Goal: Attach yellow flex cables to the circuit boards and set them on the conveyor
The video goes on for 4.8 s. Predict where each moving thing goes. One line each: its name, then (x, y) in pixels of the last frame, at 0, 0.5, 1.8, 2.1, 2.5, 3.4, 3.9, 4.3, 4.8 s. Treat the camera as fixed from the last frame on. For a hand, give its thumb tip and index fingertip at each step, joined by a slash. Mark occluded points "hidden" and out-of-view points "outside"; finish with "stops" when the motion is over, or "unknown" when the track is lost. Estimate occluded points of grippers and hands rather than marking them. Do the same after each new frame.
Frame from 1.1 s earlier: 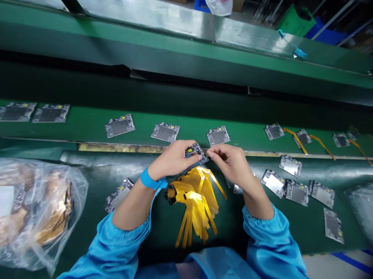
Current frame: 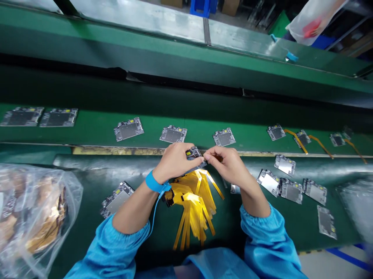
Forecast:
circuit board with metal shield: (195, 157) (222, 126) stops
circuit board with metal shield: (224, 137) (224, 137) (199, 148) (199, 148) (200, 148) (186, 141) (195, 152) (195, 153) (196, 155)
yellow flex cable: (209, 160) (289, 134) stops
yellow flex cable: hidden hidden hidden hidden hidden (217, 191) (223, 172) (223, 173) (222, 163)
left hand: (201, 158)/(187, 160) (189, 138)/(186, 124) (200, 149)/(201, 155) (201, 150)/(207, 145) (199, 149)/(207, 140) (187, 139)/(184, 143) (200, 151)/(190, 157) (200, 152)/(191, 157) (201, 156)/(188, 159)
right hand: (206, 156)/(204, 160) (230, 118)/(231, 113) (212, 144)/(205, 146) (211, 147)/(207, 145) (211, 152)/(213, 147) (190, 170)/(192, 170) (214, 149)/(210, 152) (212, 150)/(208, 154) (210, 153)/(208, 158)

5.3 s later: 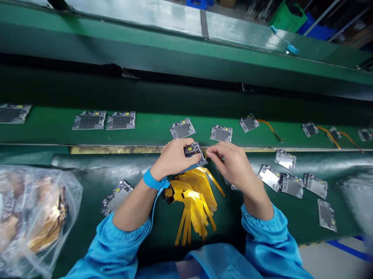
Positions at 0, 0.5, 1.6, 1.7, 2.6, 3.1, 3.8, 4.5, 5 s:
circuit board with metal shield: (195, 153) (195, 154) (196, 155) (196, 155) (212, 116) (231, 108) stops
circuit board with metal shield: (221, 133) (221, 133) (221, 133) (221, 133) (221, 133) (245, 135) (256, 134) (126, 180) (126, 180)
circuit board with metal shield: (182, 129) (182, 129) (182, 129) (182, 129) (182, 129) (212, 131) (219, 136) (89, 178) (91, 176)
yellow flex cable: (221, 158) (221, 159) (222, 158) (222, 158) (240, 138) (251, 126) stops
left hand: (199, 155)/(189, 156) (202, 155)/(189, 157) (203, 157)/(188, 157) (203, 157)/(187, 156) (189, 134)/(187, 126) (209, 139)/(206, 128) (214, 137)/(217, 129) (68, 171)/(72, 160) (156, 141)/(158, 133)
right hand: (209, 152)/(206, 157) (209, 154)/(207, 159) (209, 154)/(208, 160) (209, 153)/(207, 157) (228, 116)/(229, 108) (251, 143)/(244, 128) (259, 136)/(261, 135) (147, 159)/(144, 153) (201, 162)/(199, 165)

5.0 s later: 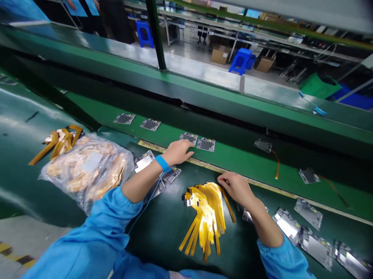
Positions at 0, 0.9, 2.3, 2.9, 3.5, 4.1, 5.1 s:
circuit board with metal shield: (206, 144) (213, 145) (211, 151) (212, 150) (216, 159) stops
yellow flex cable: hidden (205, 194) (229, 173) (216, 178) (240, 170) (241, 170) (238, 175)
left hand: (192, 152)/(193, 147) (215, 147)/(215, 145) (214, 148)/(212, 153) (214, 149)/(213, 153) (218, 157)/(215, 163) (220, 159)/(216, 164) (218, 156)/(215, 161)
right hand: (220, 180)/(217, 183) (202, 204)/(205, 201) (224, 166)/(219, 166) (215, 172)/(209, 172) (233, 163)/(230, 164) (233, 164)/(229, 165) (232, 167)/(228, 169)

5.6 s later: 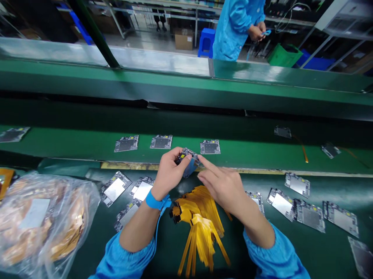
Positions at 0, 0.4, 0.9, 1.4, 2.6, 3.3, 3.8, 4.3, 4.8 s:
circuit board with metal shield: (189, 162) (198, 166) (200, 168) (201, 169) (218, 155) (253, 139) stops
circuit board with metal shield: (210, 147) (210, 147) (210, 147) (210, 147) (210, 147) (235, 149) (229, 157) (189, 164) (193, 163)
yellow flex cable: (220, 170) (216, 167) (216, 167) (216, 168) (243, 160) (272, 150) stops
left hand: (191, 155)/(190, 160) (199, 163)/(198, 167) (201, 165)/(199, 170) (202, 165)/(198, 170) (198, 160)/(195, 147) (194, 159)/(194, 154) (198, 162)/(198, 155) (193, 159)/(196, 165) (197, 163)/(200, 163)
right hand: (203, 175)/(202, 180) (215, 164)/(212, 169) (213, 164)/(211, 168) (212, 165)/(210, 170) (234, 154)/(231, 155) (237, 156)/(241, 142) (234, 155)/(238, 147) (207, 160)/(206, 157) (209, 157)/(204, 159)

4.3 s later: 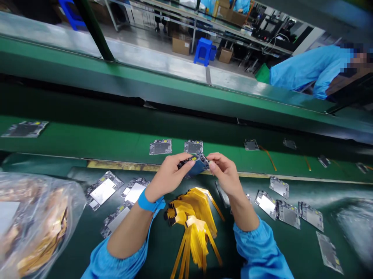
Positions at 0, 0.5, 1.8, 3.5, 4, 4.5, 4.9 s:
circuit board with metal shield: (196, 164) (199, 164) (200, 165) (182, 158) (188, 168) (197, 170) (198, 171)
left hand: (195, 161)/(196, 167) (198, 164)/(199, 164) (199, 165)/(202, 166) (194, 158)/(192, 157) (196, 167)/(189, 171) (199, 171)/(191, 175) (200, 173)/(189, 176)

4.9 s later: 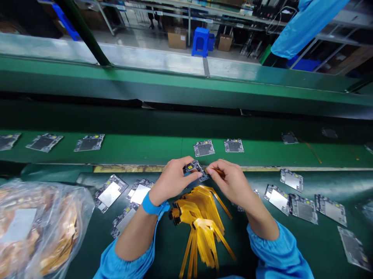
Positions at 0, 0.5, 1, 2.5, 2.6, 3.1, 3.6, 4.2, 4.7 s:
circuit board with metal shield: (195, 171) (198, 170) (199, 171) (176, 143) stops
circuit board with metal shield: (234, 146) (234, 146) (234, 146) (259, 190) (262, 211) (256, 214) stops
circuit board with metal shield: (204, 148) (204, 148) (204, 148) (220, 144) (211, 146) (185, 163) (189, 172) (189, 167) (190, 167)
yellow flex cable: (219, 171) (219, 172) (220, 173) (196, 131) stops
yellow flex cable: hidden hidden hidden hidden hidden hidden (201, 223) (205, 191) (205, 196)
left hand: (200, 171)/(189, 176) (203, 171)/(190, 176) (201, 171)/(189, 174) (220, 146)/(220, 145) (211, 144)/(211, 144) (188, 159)/(184, 158) (191, 168)/(191, 166) stops
right hand: (210, 169)/(208, 174) (210, 170)/(208, 175) (209, 170)/(207, 176) (269, 185)/(267, 179) (270, 202)/(268, 198) (199, 228)/(198, 226) (201, 224)/(202, 227) (199, 188)/(196, 190) (195, 193)/(193, 195)

